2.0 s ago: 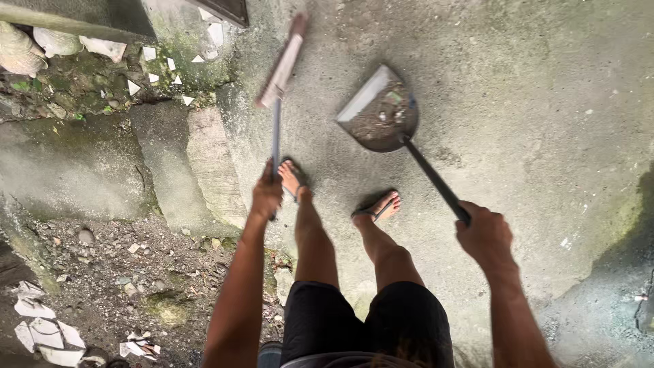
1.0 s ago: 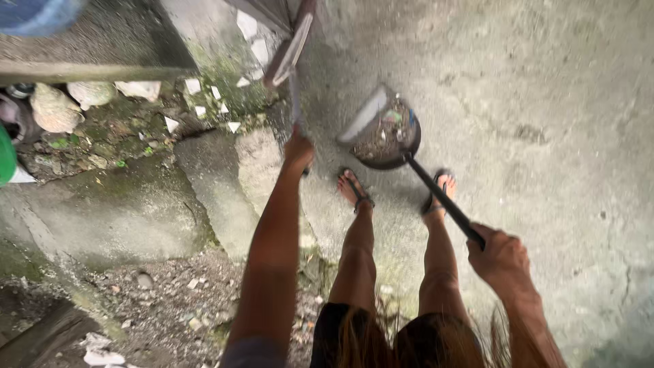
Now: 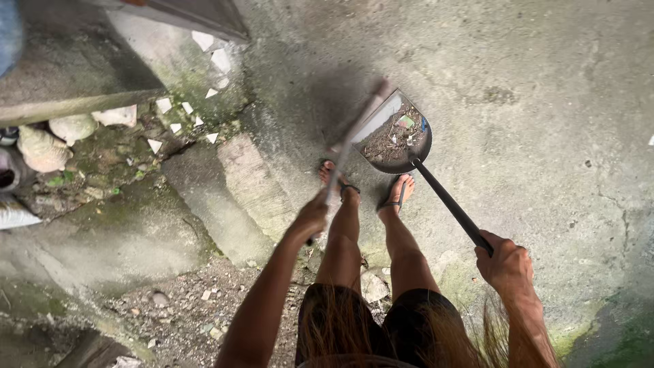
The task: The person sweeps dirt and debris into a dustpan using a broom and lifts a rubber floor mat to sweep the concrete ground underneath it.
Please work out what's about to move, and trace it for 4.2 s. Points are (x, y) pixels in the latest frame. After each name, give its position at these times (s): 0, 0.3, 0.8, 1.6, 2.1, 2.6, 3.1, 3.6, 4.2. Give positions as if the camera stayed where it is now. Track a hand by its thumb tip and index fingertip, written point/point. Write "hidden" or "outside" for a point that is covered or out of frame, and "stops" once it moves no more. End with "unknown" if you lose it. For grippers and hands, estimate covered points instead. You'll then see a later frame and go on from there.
broom with brown bristles and gray handle: (346, 146) (328, 95) (324, 104) (304, 137) outside outside outside outside outside
black long-handled dustpan: (396, 135) (418, 138) (429, 137) (344, 104) (324, 13) outside outside outside outside
left hand: (325, 205)/(324, 187) (337, 152)/(331, 138) (327, 170)/(319, 158) (348, 211)/(341, 213) (394, 70)/(397, 71) outside outside outside outside
right hand: (481, 251)/(484, 237) (495, 255)/(498, 239) (503, 252)/(504, 237) (417, 168)/(418, 149) (376, 85)/(382, 64) outside unknown

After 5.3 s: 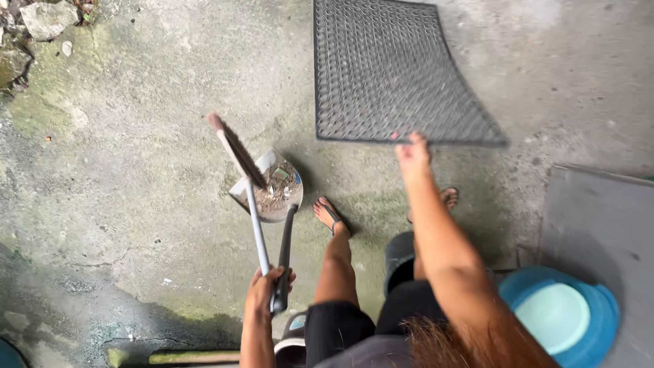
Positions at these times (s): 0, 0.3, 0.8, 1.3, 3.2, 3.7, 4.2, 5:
broom with brown bristles and gray handle: (249, 184) (230, 190) (226, 185) (224, 159) outside outside outside outside
black long-handled dustpan: (271, 188) (265, 187) (264, 178) (273, 169) outside outside outside outside
perforated gray rubber floor mat: (390, 77) (387, 99) (369, 113) stops
left hand: (279, 269)/(278, 267) (262, 277)/(259, 276) (260, 274)/(256, 274) (260, 244)/(257, 241) outside outside outside outside
right hand: (412, 130)/(411, 128) (383, 166)/(390, 162) (369, 195)/(368, 190) (310, 150)/(311, 156) unknown

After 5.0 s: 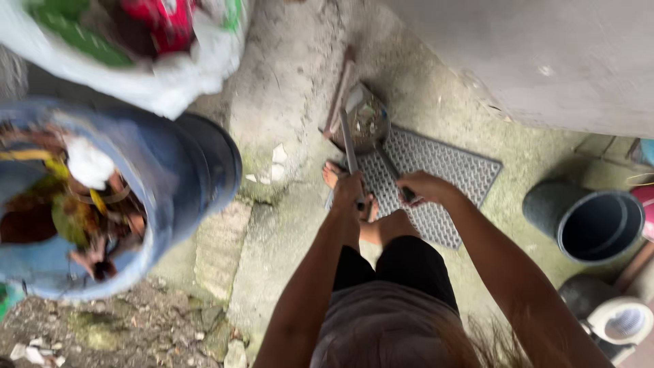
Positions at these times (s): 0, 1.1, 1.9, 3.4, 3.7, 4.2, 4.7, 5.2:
broom with brown bristles and gray handle: (344, 121) (395, 13) (374, 81) (418, 32) (410, 46) (423, 78) (472, 91) (455, 67)
black long-handled dustpan: (365, 118) (353, 117) (346, 117) (347, 127) stops
left hand: (360, 171)/(364, 178) (402, 166)/(396, 162) (373, 166)/(367, 161) (402, 122)/(381, 119) (365, 75)/(355, 72) (361, 47)/(355, 53) (341, 154)/(342, 163) (350, 145)/(354, 156)
right hand: (397, 175)/(400, 185) (408, 63)/(405, 57) (423, 115)/(417, 104) (449, 99)/(448, 93) (400, 113)/(408, 101) (426, 111)/(430, 102) (444, 115)/(443, 106) (437, 104)/(434, 98)

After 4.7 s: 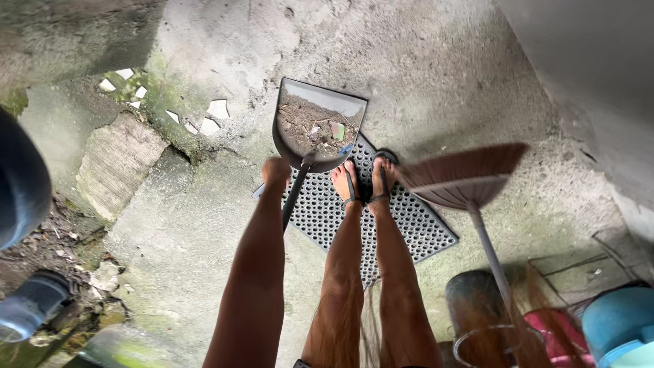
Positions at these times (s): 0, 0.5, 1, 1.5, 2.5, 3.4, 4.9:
broom with brown bristles and gray handle: (474, 209) (476, 163) (404, 134) outside (312, 91) (270, 117) (258, 186)
black long-handled dustpan: (317, 126) (317, 126) (317, 126) (299, 134) (314, 137) (290, 148) (236, 170)
left hand: (289, 160)/(287, 170) (308, 150)/(308, 163) (321, 241)/(308, 255) (285, 252)/(276, 244) (329, 233)/(336, 227) (290, 248)/(298, 242) (216, 262)/(225, 264)
right hand: (423, 217)/(431, 196) (424, 194)/(427, 177) (462, 267)/(464, 246) (341, 59)/(338, 25) (436, 112)/(415, 90) (352, 184)/(344, 156) (305, 267)/(304, 248)

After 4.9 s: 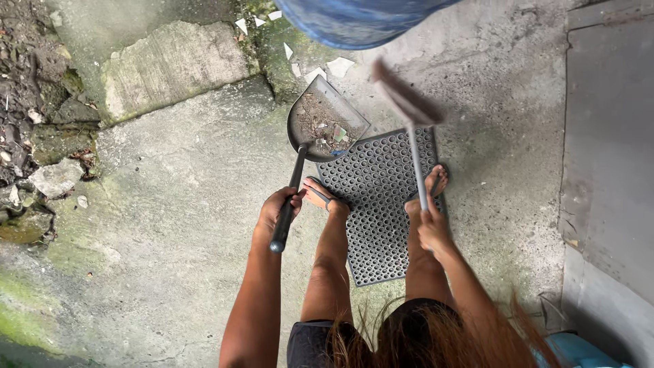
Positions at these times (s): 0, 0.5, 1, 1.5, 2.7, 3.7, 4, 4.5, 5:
broom with brown bristles and gray handle: (412, 129) (383, 125) (347, 109) (310, 90) (283, 66) (276, 39) (325, 62) (283, 70) (231, 74)
black long-handled dustpan: (324, 122) (302, 120) (222, 74) (173, 20) (195, 34) (195, 36) (195, 37) (200, 30) (202, 29)
left hand: (293, 189)/(301, 194) (266, 192)/(267, 191) (185, 152)/(185, 152) (105, 85)/(107, 86) (113, 44)/(123, 57) (124, 49)/(136, 64) (122, 50)/(135, 65) (109, 41)/(115, 54) (113, 44)/(115, 53)
right hand: (423, 210)/(422, 195) (403, 206)/(399, 200) (345, 187)/(350, 177) (290, 164)/(299, 157) (230, 135)/(247, 130) (225, 125)/(244, 115) (284, 98)/(311, 80) (235, 147)/(256, 133) (196, 161)/(213, 152)

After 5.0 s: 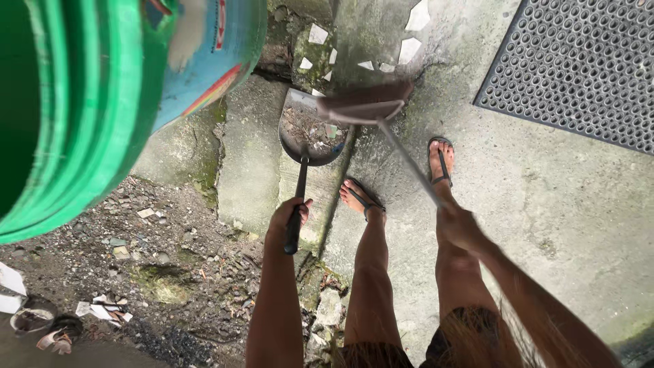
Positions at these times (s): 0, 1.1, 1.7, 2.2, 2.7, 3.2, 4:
broom with brown bristles and gray handle: (383, 125) (394, 94) (402, 106) (400, 116) (359, 150) (456, 165) (545, 182)
black long-handled dustpan: (314, 129) (315, 130) (314, 131) (314, 133) (314, 139) (380, 169) (474, 164)
left hand: (300, 200)/(304, 203) (303, 201)/(312, 203) (306, 201)/(314, 203) (303, 204)/(312, 208) (303, 222)/(312, 227) (354, 292)/(356, 292) (466, 229)/(471, 220)
right hand: (441, 207)/(441, 188) (459, 185)/(455, 166) (449, 190)/(449, 168) (449, 201)/(450, 182) (413, 243)/(410, 223) (492, 260)/(488, 237) (580, 278)/(568, 255)

